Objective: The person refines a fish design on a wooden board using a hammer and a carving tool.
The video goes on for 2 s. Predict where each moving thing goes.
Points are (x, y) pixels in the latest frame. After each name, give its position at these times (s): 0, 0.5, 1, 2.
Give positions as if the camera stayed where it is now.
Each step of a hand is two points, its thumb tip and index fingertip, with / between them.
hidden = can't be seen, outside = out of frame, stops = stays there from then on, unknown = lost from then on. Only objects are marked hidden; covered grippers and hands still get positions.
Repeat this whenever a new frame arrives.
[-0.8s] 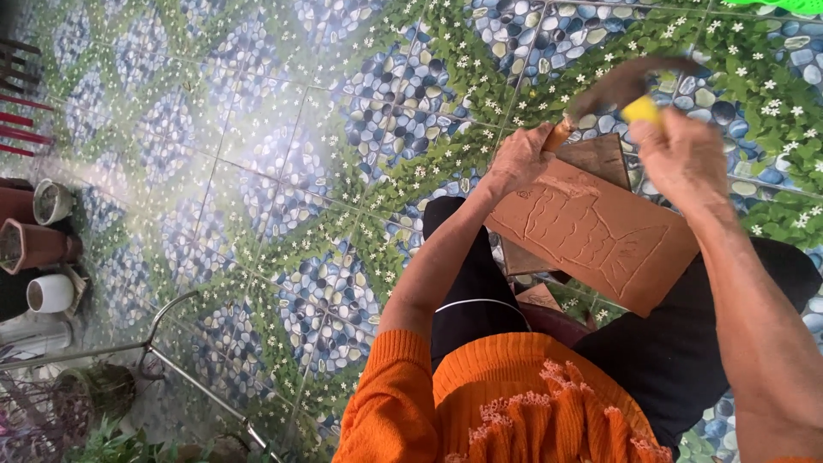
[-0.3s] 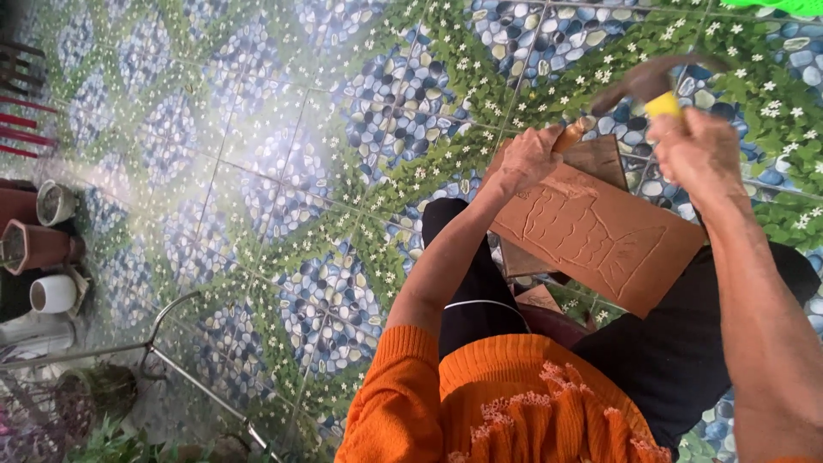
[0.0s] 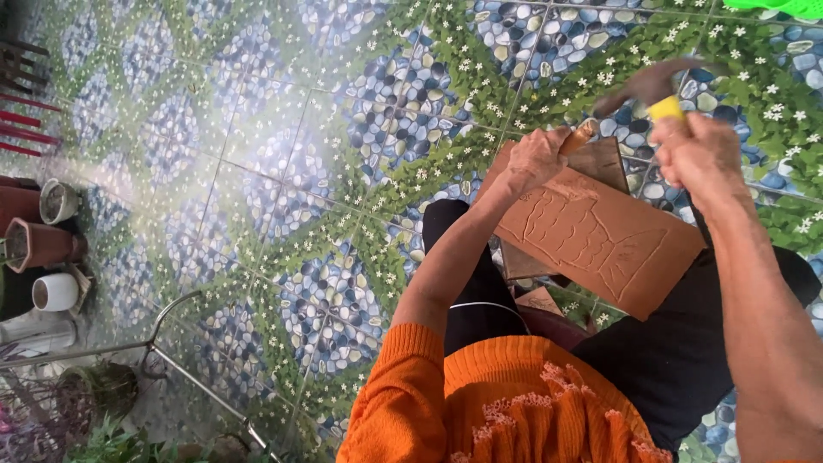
claw hammer with yellow and black handle: (666, 111) (651, 129) (686, 122) (659, 160)
wooden-handled carving chisel: (568, 144) (569, 150) (573, 151) (561, 159)
left hand: (556, 154)/(567, 137) (564, 153)/(572, 140) (563, 163)/(573, 142) (558, 176)/(563, 145)
right hand: (660, 125)/(654, 137) (649, 137)/(645, 146) (672, 134)/(664, 150) (661, 165)/(654, 182)

